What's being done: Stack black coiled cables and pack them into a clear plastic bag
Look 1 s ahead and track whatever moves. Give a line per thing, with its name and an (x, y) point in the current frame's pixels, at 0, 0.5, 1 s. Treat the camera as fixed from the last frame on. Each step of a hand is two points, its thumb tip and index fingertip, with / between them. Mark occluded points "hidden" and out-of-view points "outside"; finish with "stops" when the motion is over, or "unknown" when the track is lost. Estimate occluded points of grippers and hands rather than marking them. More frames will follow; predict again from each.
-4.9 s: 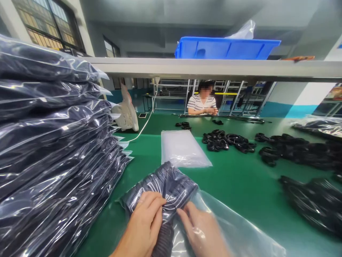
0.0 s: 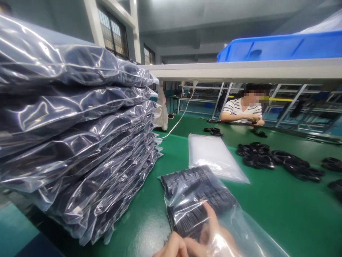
stack of black coiled cables: (190, 218) (187, 220) (190, 210)
right hand: (190, 233)/(203, 202) (189, 229)/(202, 199) (201, 216)/(201, 198)

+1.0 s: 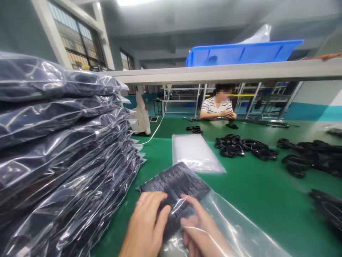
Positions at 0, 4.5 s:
left hand: (166, 212)/(168, 203) (184, 205)/(186, 181)
right hand: (183, 218)/(184, 200) (201, 204)/(201, 219)

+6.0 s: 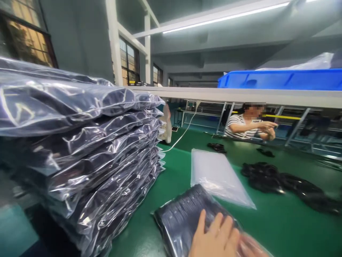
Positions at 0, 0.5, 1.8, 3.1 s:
clear plastic bag of cables: (197, 225) (209, 236) (225, 240) (221, 229)
left hand: (238, 251)/(238, 231) (193, 218)/(191, 197) (219, 256)/(231, 226) (227, 227)/(224, 208)

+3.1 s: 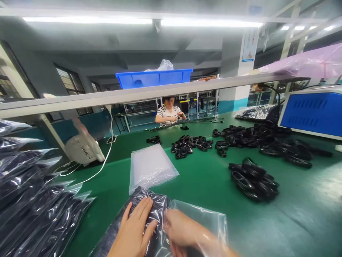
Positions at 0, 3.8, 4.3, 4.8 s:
clear plastic bag of cables: (152, 228) hidden hidden (149, 195)
right hand: (166, 227)/(162, 237) outside unknown

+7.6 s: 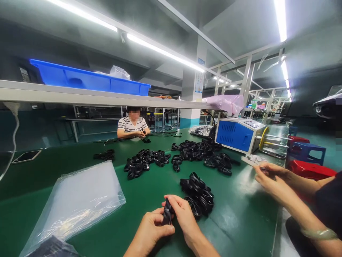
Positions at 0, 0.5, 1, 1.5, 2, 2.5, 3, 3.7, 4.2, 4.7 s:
black coiled cable: (167, 213) (167, 211) (157, 207) (150, 222) (147, 220) (147, 216) (149, 220) (153, 214) stops
black coiled cable: hidden (185, 185) (185, 185) (180, 198) (157, 209) (154, 211) (156, 215) (160, 210) stops
left hand: (173, 230)/(171, 237) (175, 225)/(174, 232) (162, 209)/(154, 215) (153, 208)/(157, 199) (147, 202)/(154, 200) (150, 203)/(152, 197) (155, 204)/(155, 196) (163, 227)/(158, 200) (163, 227)/(158, 198) (162, 222)/(159, 199)
right hand: (169, 194)/(163, 198) (166, 194)/(163, 196) (182, 194)/(181, 195) (178, 202)/(177, 204) (163, 216)/(159, 215) (157, 219)/(156, 221) (153, 223)/(156, 230) (157, 217)/(155, 226) (156, 218)/(156, 228) (196, 179)/(195, 181)

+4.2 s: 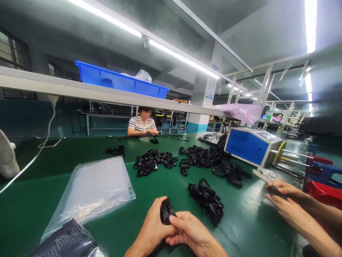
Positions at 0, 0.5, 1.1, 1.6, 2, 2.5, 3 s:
black coiled cable: (206, 187) (204, 188) (196, 180) (173, 205) stops
left hand: (172, 226)/(168, 198) (172, 222)/(169, 199) (171, 226)/(170, 200) (171, 224)/(167, 196) (172, 222)/(168, 198) (173, 215)/(168, 197) (171, 217)/(169, 198)
right hand: (168, 216)/(167, 226) (208, 185)/(206, 186) (195, 169)/(196, 172) (173, 195)/(181, 208) (173, 201)/(169, 206) (173, 200)/(169, 203) (206, 193)/(206, 193)

